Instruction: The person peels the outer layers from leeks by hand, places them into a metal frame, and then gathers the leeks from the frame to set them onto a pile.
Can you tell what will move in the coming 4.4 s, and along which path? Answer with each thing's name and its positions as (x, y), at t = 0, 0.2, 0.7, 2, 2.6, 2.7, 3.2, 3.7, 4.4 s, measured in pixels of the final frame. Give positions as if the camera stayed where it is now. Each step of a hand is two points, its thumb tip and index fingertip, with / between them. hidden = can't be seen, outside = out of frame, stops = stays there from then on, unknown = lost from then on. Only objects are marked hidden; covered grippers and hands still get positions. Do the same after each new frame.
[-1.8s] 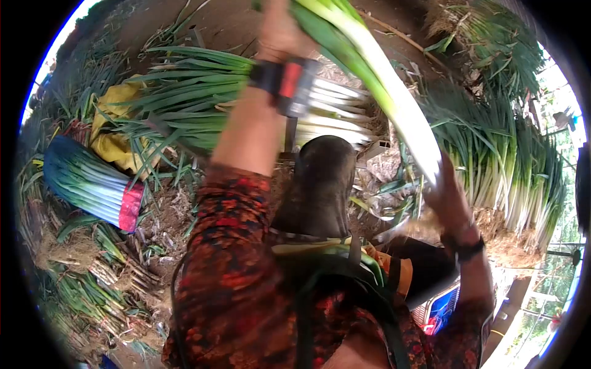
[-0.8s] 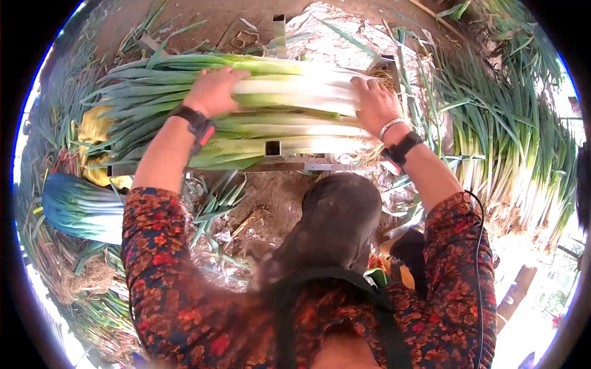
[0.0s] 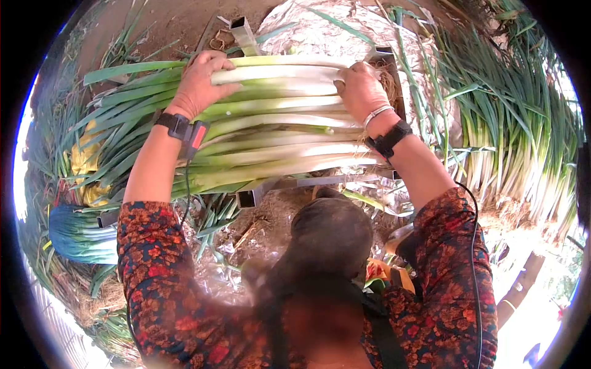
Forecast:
handful of peeled leeks: (254, 74) (249, 70) (243, 75) (214, 79) (214, 79) (214, 79) (214, 79) hidden hidden
dry leek leaf strip: (180, 162) (180, 162) (180, 162) (180, 162) (180, 162) (180, 162) (197, 146) (58, 198) hidden
left hand: (231, 81)/(229, 68) (234, 78)/(230, 68) (241, 77)/(237, 64) (158, 75)/(158, 68) (188, 76)/(189, 62) (200, 82)/(198, 75) (185, 156)/(176, 154) unknown
right hand: (338, 87)/(341, 80) (338, 80)/(341, 76) (322, 75)/(333, 52) (314, 75)/(329, 49) (312, 72)/(324, 50) (317, 78)/(319, 61) (327, 127)/(325, 111) (356, 172)/(358, 152) (456, 239)/(458, 228)

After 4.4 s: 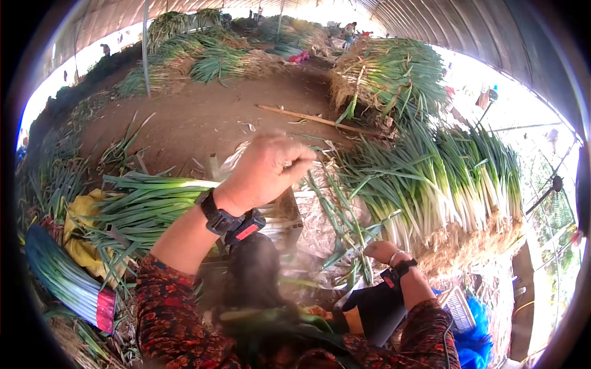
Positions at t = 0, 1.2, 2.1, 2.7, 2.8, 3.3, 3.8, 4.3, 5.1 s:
pair of leeks: hidden hidden hidden hidden hidden hidden hidden (441, 204) (359, 229)
left hand: (308, 164)/(310, 157) (113, 236)/(65, 213) (72, 187)/(34, 145) (197, 164)/(187, 126) (260, 144)/(263, 114) (323, 212)/(321, 200) (344, 226)/(347, 220) (342, 219)/(342, 215) (322, 216)/(321, 210)
right hand: (366, 258)/(365, 253) (364, 252)/(365, 252) (364, 251)/(364, 251) (377, 252)/(376, 252) (387, 250)/(387, 255) (422, 287)/(420, 286) (415, 247)/(418, 250) (432, 223)/(445, 226) (330, 269)/(331, 271)

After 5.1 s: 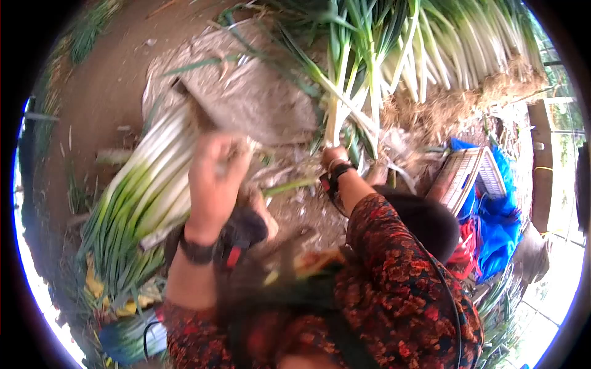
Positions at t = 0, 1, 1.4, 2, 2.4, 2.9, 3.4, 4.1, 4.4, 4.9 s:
thick leek: hidden (313, 87) (282, 114) (169, 167) (99, 209) (112, 197) hidden hidden hidden hidden
pair of leeks: (340, 78) (293, 109) (293, 109) (293, 109) (293, 109) (293, 109) (293, 109) (293, 109) (302, 116) (294, 134)
left hand: (245, 156)/(239, 144) (272, 143)/(266, 134) (319, 130)/(316, 137) (100, 177)/(106, 163) (75, 269)/(84, 260) (138, 223)/(132, 215) (140, 218)/(136, 211) (135, 220)/(131, 213) stops
right hand: (320, 154)/(323, 153) (341, 132)/(347, 131) (347, 185)/(343, 189) (308, 262)/(310, 250) (151, 184)/(146, 168) (187, 176)/(191, 148) (204, 198)/(195, 187) (282, 166)/(289, 160) (299, 160)/(302, 161) (291, 182)/(291, 186)

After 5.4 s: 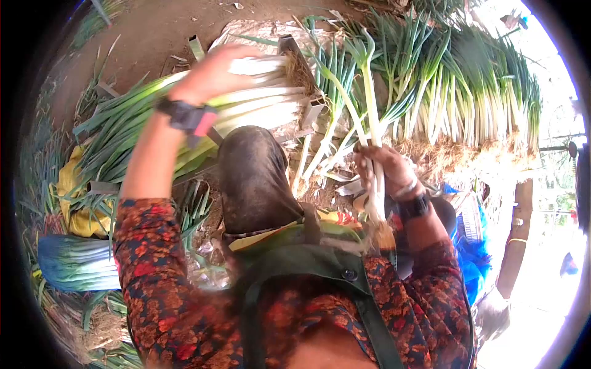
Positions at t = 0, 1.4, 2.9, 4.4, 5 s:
pair of leeks: (368, 111) (202, 109) hidden hidden hidden
long leek: hidden hidden (348, 127) (195, 88) (219, 80)
left hand: (252, 83)/(262, 54) (186, 112)/(184, 101) (180, 107)/(175, 97) (186, 105)/(184, 100) (189, 94)/(189, 91)
right hand: (369, 149)/(356, 150) (260, 99)/(269, 81) (340, 160)/(339, 164) (261, 82)/(256, 76) (281, 67)/(278, 56)

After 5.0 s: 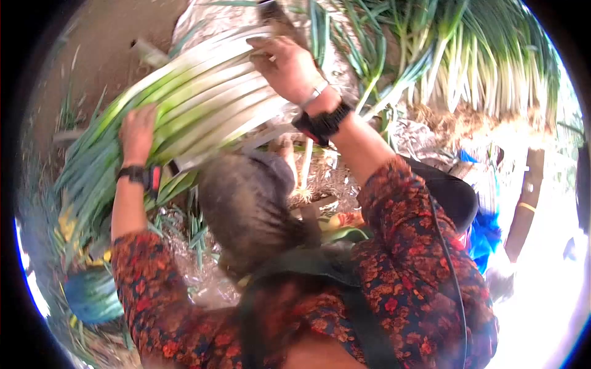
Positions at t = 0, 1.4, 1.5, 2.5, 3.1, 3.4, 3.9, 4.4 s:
leeks with blue-green leaves: (388, 97) (408, 87) (402, 84) (130, 106) (168, 74) hidden hidden hidden
thin leek: hidden hidden hidden (326, 125) (329, 121) (326, 110) (365, 66) (128, 80)
left hand: (152, 112)/(152, 105) (168, 84)/(172, 70) (204, 65)/(213, 43) (115, 131)/(108, 115) (152, 98)/(147, 92) (153, 95)/(148, 92) (156, 101)/(152, 98) (152, 104)/(150, 101)
right hand: (261, 56)/(253, 40) (382, 125)/(387, 130) (377, 129)/(383, 134) (341, 157)/(344, 151) (340, 149)/(348, 151) (334, 136)/(340, 136) (369, 99)/(371, 100) (144, 83)/(137, 75)

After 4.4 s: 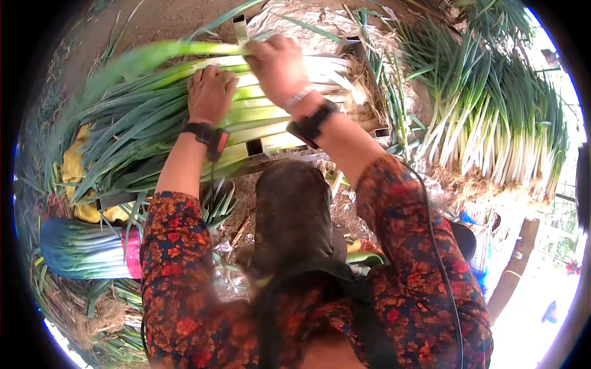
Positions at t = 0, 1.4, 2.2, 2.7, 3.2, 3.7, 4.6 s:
thin leek: (222, 49) (205, 69) hidden hidden hidden hidden hidden
few slender leeks: hidden hidden hidden hidden (477, 134) (462, 120) (535, 171)
left hand: (235, 82)/(231, 79) (232, 70)/(228, 63) (135, 102)/(121, 104) (456, 152)/(463, 136) (436, 150)/(434, 144) (441, 153)/(440, 149) (433, 116)/(421, 125)
right hand: (250, 59)/(246, 49) (308, 84)/(315, 72) (315, 86)/(318, 77) (397, 100)/(395, 87) (403, 189)/(406, 188) (413, 145)/(417, 148) (434, 166)/(428, 163)

